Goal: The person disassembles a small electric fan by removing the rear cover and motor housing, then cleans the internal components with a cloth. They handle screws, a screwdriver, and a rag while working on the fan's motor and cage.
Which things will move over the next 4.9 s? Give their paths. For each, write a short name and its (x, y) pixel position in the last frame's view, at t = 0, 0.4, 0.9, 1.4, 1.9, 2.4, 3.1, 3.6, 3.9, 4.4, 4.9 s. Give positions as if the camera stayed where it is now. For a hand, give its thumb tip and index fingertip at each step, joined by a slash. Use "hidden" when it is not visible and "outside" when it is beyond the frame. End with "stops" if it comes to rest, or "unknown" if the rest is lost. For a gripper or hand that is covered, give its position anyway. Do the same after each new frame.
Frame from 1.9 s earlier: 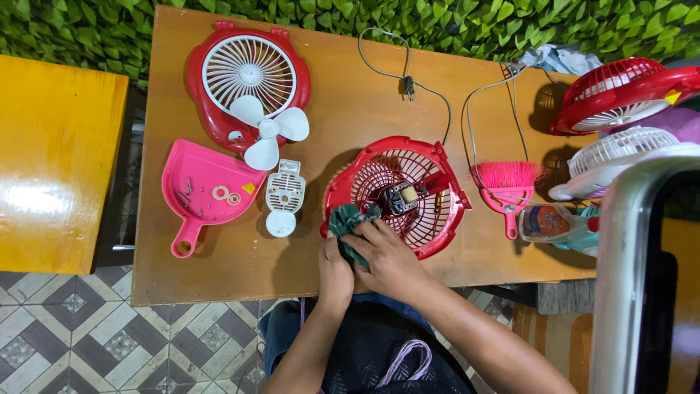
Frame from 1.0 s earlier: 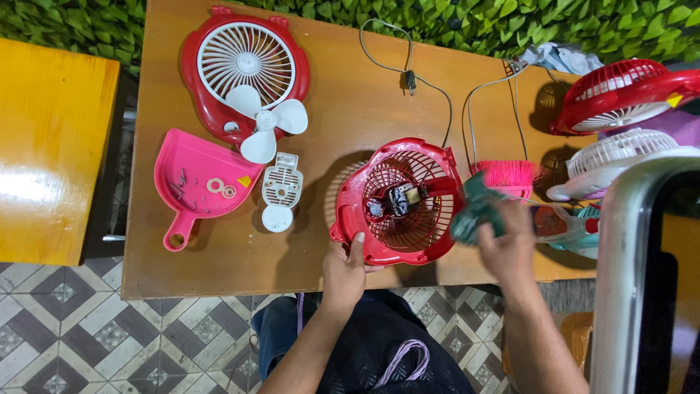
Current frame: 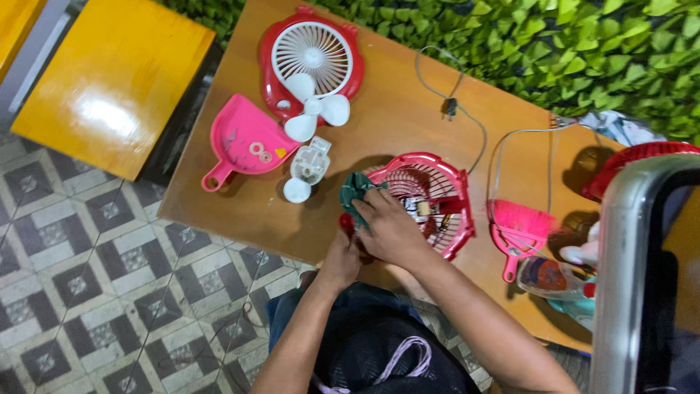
red fan rear cage with motor: (413, 208) (414, 210) (415, 214) (415, 214) (414, 217) (411, 211) (399, 208) (399, 208) (401, 205) (401, 203) (402, 199)
green checked cloth: (358, 197) (359, 223) (384, 251) (431, 249) (418, 251) (381, 241) (437, 167) (448, 205) (516, 236) (462, 238) (393, 230)
left hand: (360, 235)/(364, 219) (347, 232)/(364, 236) (358, 236)/(370, 248) (359, 236)/(369, 233) (369, 239)/(364, 227) (361, 239)/(360, 231) (353, 230)/(353, 222) (352, 226)/(351, 218) (352, 220)/(355, 214) (363, 226)/(353, 223) (364, 230)/(365, 226)
right hand: (360, 229)/(354, 201) (365, 261)/(360, 236) (395, 285)/(385, 260) (438, 275)/(436, 255) (418, 277)/(418, 263) (390, 270)/(382, 244) (441, 191)/(443, 167) (454, 219)/(458, 203) (520, 243)/(532, 229) (465, 255)/(469, 235) (413, 262)/(398, 242)

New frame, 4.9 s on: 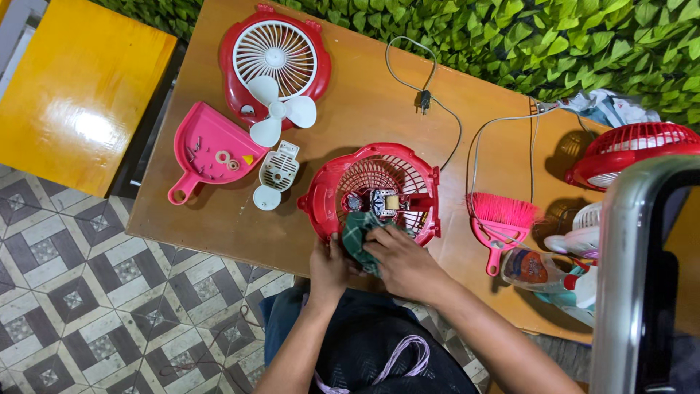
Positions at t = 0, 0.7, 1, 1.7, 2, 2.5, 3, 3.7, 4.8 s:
green checked cloth: (360, 235) (452, 204) (438, 185) (422, 174) (418, 181) (294, 212) (314, 185) (490, 197) (447, 244)
left hand: (335, 236)/(338, 231) (329, 228)/(337, 232) (327, 230)/(337, 235) (325, 231)/(334, 230) (325, 229)/(330, 228) (330, 243)/(336, 239) (331, 242)/(335, 236) (328, 234)/(335, 228) (269, 226)/(252, 196)
right hand: (382, 267)/(366, 248) (458, 230)/(453, 208) (447, 200)/(447, 175) (420, 189)/(426, 175) (416, 178)/(424, 170) (305, 233)/(299, 212) (325, 193)/(322, 177) (505, 193)/(511, 184) (397, 261)/(410, 252)

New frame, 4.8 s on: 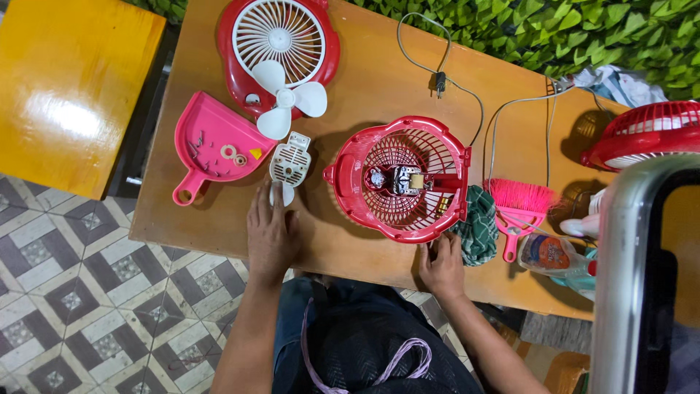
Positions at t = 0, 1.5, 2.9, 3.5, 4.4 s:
white slotted motor cover: (289, 167) (281, 164) (309, 202) (289, 218) (440, 186)
left hand: (294, 215)/(276, 184) (292, 212)/(274, 191) (310, 229)/(301, 204) (262, 233)/(283, 243) (325, 192)/(331, 178)
right hand: (422, 245)/(437, 235) (441, 239)/(446, 237) (441, 239)/(449, 235) (456, 255)/(465, 248) (432, 216)/(465, 174)

